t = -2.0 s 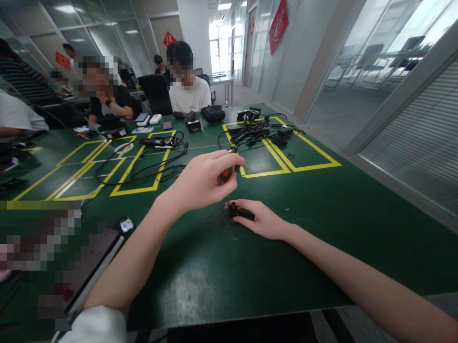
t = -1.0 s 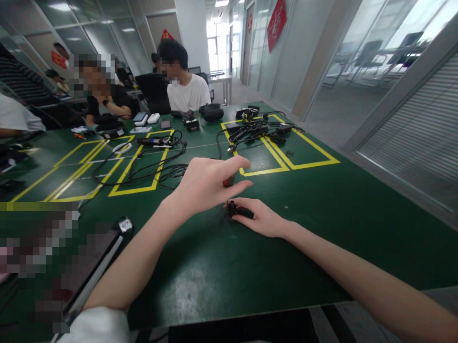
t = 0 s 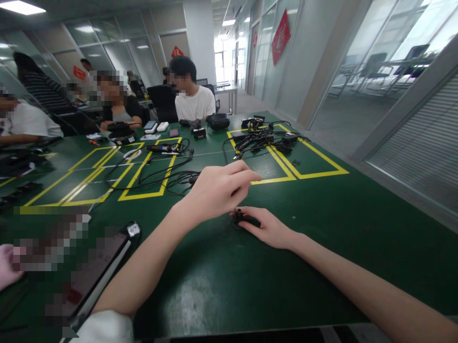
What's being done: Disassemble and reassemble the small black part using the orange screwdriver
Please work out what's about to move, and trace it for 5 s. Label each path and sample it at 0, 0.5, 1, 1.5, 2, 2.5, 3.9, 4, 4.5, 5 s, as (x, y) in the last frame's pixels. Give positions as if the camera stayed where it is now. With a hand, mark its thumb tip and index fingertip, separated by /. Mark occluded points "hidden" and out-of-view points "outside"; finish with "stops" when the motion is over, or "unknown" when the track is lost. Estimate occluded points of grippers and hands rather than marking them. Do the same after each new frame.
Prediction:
left hand: (244, 183)/(256, 182) (241, 186)/(261, 181) (240, 188)/(262, 177) (240, 187)/(264, 176) (240, 188)/(261, 179) (246, 190)/(264, 176) (242, 185)/(269, 169) (243, 189)/(266, 176) (241, 188)/(271, 169) (241, 188)/(271, 171)

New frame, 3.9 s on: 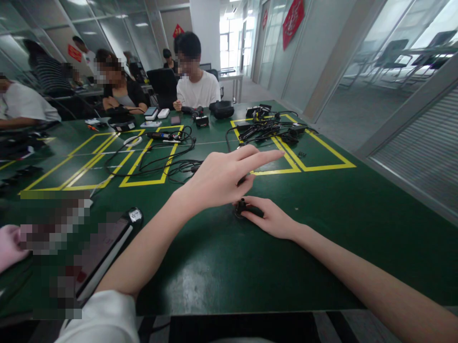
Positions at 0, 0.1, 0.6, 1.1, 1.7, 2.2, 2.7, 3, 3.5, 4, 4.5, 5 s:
left hand: (247, 174)/(276, 158) (248, 178)/(273, 165) (246, 177)/(279, 158) (246, 177)/(279, 160) (247, 177)/(276, 164) (253, 178)/(274, 165) (248, 173)/(270, 166) (249, 174)/(273, 167) (250, 176)/(271, 166) (251, 175)/(272, 166) (249, 178)/(278, 165) (249, 174)/(274, 166)

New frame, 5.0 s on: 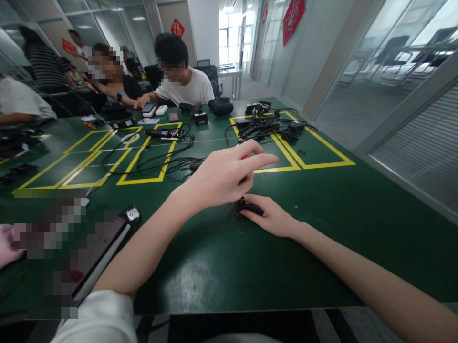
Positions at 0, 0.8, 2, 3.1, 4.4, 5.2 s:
orange and black screwdriver: (243, 180) (244, 181) (239, 175) (234, 173) (237, 174) (231, 173)
left hand: (248, 172)/(274, 163) (246, 181)/(273, 169) (257, 147)/(270, 166) (247, 140)/(232, 162) (261, 148)/(238, 160) (262, 155)/(234, 158)
right hand: (241, 211)/(232, 205) (241, 211)/(233, 204) (242, 211)/(231, 201) (241, 210)/(231, 201) (242, 210)/(234, 191) (239, 210)/(232, 201)

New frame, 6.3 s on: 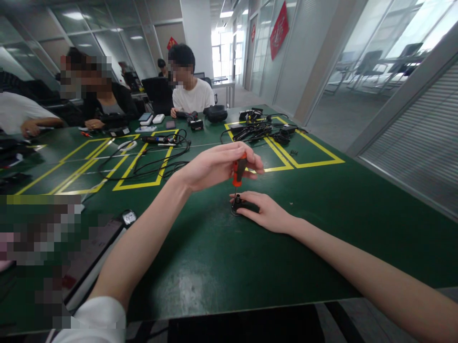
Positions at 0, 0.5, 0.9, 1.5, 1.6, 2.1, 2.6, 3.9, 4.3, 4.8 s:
orange and black screwdriver: (239, 172) (236, 172) (227, 170) (231, 172) (233, 169) (237, 166) (239, 178) hidden hidden (234, 176)
small black plastic part: (243, 204) (244, 204) (243, 204) (243, 204) (243, 204) (245, 205) (239, 205) (260, 221) stops
left hand: (251, 151)/(250, 163) (247, 145)/(247, 166) (256, 150)/(242, 158) (258, 152)/(243, 153) (252, 144)/(251, 160) (262, 166)/(255, 160) (245, 173)/(256, 173) (241, 193)/(262, 200) (235, 184)/(260, 197) (236, 185)/(261, 195)
right hand: (236, 211)/(228, 203) (236, 210)/(229, 202) (236, 210)/(228, 203) (237, 211)/(229, 203) (236, 211)/(229, 204) (237, 210)/(231, 203) (238, 210)/(232, 206) (242, 220)/(240, 225) (245, 222)/(237, 221) (245, 223)/(232, 218)

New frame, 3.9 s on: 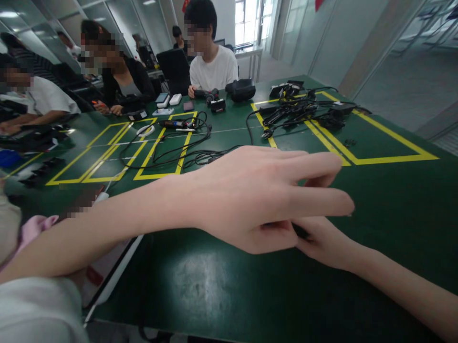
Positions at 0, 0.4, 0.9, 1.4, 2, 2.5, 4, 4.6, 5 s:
orange and black screwdriver: hidden hidden (280, 180) (319, 186) hidden hidden (286, 173) (291, 169) (290, 177)
small black plastic part: (301, 232) (301, 232) (297, 231) (292, 227) (267, 216) (266, 215) (271, 211) (257, 206) (254, 211)
left hand: (297, 211)/(324, 218) (288, 196)/(321, 214) (289, 197)/(322, 210) (294, 210)/(350, 214) (290, 184)/(317, 177) (292, 187)/(326, 173) (289, 192)/(285, 150) (269, 217)/(267, 203) (264, 222)/(264, 209)
right hand: (277, 227)/(272, 232) (279, 229)/(268, 227) (279, 230)/(262, 222) (274, 225)/(263, 221) (271, 221)/(258, 204) (265, 218)/(256, 208) (267, 200)/(271, 188) (269, 199)/(276, 194) (273, 206)/(273, 199)

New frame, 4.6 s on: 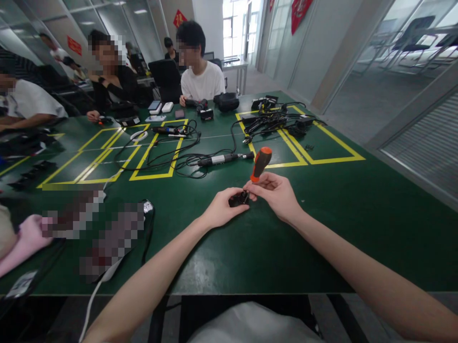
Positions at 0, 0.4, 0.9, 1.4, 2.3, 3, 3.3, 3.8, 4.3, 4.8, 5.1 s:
orange and black screwdriver: (260, 167) (259, 172) (259, 176) (253, 174) (256, 173) (261, 185) (257, 177) (259, 180) (267, 180) (257, 178) (263, 185)
small black plastic part: (238, 199) (236, 203) (235, 204) (236, 205) (237, 207) (240, 209) stops
left hand: (249, 208)/(248, 197) (245, 212)/(245, 202) (244, 212)/(244, 203) (245, 212)/(243, 205) (247, 216)/(243, 204) (245, 218)/(235, 209) (244, 220)/(233, 210) (244, 220)/(237, 211) (245, 220)/(240, 209) (243, 220)/(242, 209) (243, 220)/(243, 207)
right hand: (244, 189)/(251, 187) (246, 194)/(248, 190) (244, 197)/(247, 192) (247, 196)/(245, 189) (250, 193)/(246, 198) (244, 205)/(248, 196) (247, 198)/(247, 200) (245, 203)/(249, 201) (243, 204)/(252, 201) (248, 201)/(249, 199) (245, 208)/(251, 203)

